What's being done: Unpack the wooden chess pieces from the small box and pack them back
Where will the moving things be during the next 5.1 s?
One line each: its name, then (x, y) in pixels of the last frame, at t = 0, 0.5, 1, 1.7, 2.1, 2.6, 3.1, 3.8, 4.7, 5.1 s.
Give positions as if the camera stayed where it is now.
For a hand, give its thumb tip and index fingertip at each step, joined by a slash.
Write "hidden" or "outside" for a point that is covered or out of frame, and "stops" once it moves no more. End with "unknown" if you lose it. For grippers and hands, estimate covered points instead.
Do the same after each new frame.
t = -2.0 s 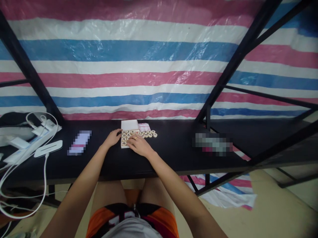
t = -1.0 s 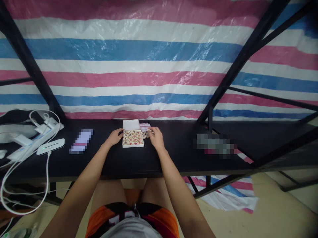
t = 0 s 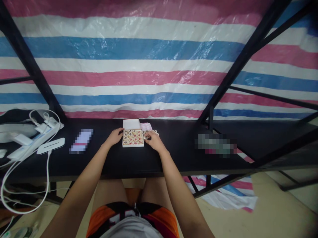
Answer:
round wooden chess piece: hidden hidden hidden hidden (130, 134) (130, 134) (152, 134) (150, 137) stops
right hand: (146, 140)/(144, 137) (146, 140)/(144, 138) (130, 145)/(129, 143) (126, 138)/(126, 136) (130, 136)/(130, 135) (131, 136)/(129, 134) (153, 141)/(150, 134) (150, 139)/(148, 137) stops

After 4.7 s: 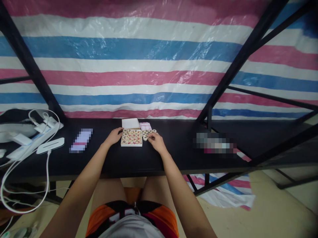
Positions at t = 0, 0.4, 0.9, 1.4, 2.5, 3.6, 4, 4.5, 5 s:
round wooden chess piece: hidden hidden hidden hidden hidden (132, 133) (135, 133) (139, 132) (152, 131)
right hand: (149, 138)/(147, 137) (149, 138)/(147, 137) (149, 139)/(147, 137) (150, 139)/(147, 137) (145, 137)/(142, 137) (131, 135)/(130, 134) (136, 134)/(132, 131) (139, 133)/(137, 129) (153, 132)/(151, 127)

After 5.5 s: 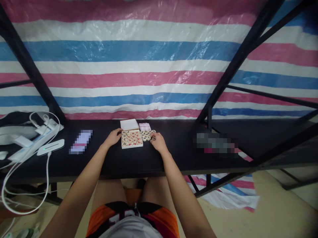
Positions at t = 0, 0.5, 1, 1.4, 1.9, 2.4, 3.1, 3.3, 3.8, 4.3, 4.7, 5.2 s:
round wooden chess piece: hidden hidden hidden hidden hidden (135, 138) (157, 138) stops
right hand: (153, 140)/(150, 136) (153, 140)/(149, 135) (133, 145)/(131, 142) (126, 153)/(124, 145) (124, 147)/(122, 147) (138, 140)/(133, 138) (159, 139)/(157, 138) stops

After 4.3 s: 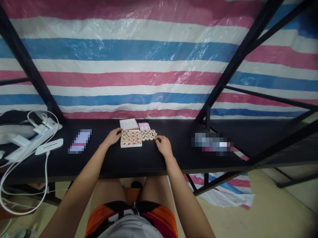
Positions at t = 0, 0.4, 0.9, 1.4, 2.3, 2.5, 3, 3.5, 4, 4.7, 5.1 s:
round wooden chess piece: hidden hidden hidden hidden hidden hidden (124, 139) (150, 135) (158, 141) (145, 141) (144, 141)
right hand: (157, 140)/(155, 137) (157, 140)/(155, 137) (157, 140)/(155, 137) (157, 140)/(155, 137) (158, 140)/(155, 136) (157, 138)/(155, 134) (125, 141)/(124, 138) (150, 135)/(149, 133) (158, 142)/(159, 141) (149, 145)/(145, 142) (147, 146)/(143, 142)

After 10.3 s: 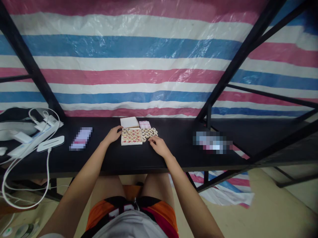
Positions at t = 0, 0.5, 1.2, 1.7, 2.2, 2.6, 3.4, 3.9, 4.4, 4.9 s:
round wooden chess piece: hidden hidden hidden (124, 131) (153, 138) (151, 140) (148, 139) stops
right hand: (151, 142)/(148, 141) (151, 141)/(148, 141) (133, 135)/(131, 133) (125, 133)/(125, 131) (153, 141)/(153, 138) (152, 142)/(150, 138) (148, 141)/(148, 138) (149, 140)/(148, 138) stops

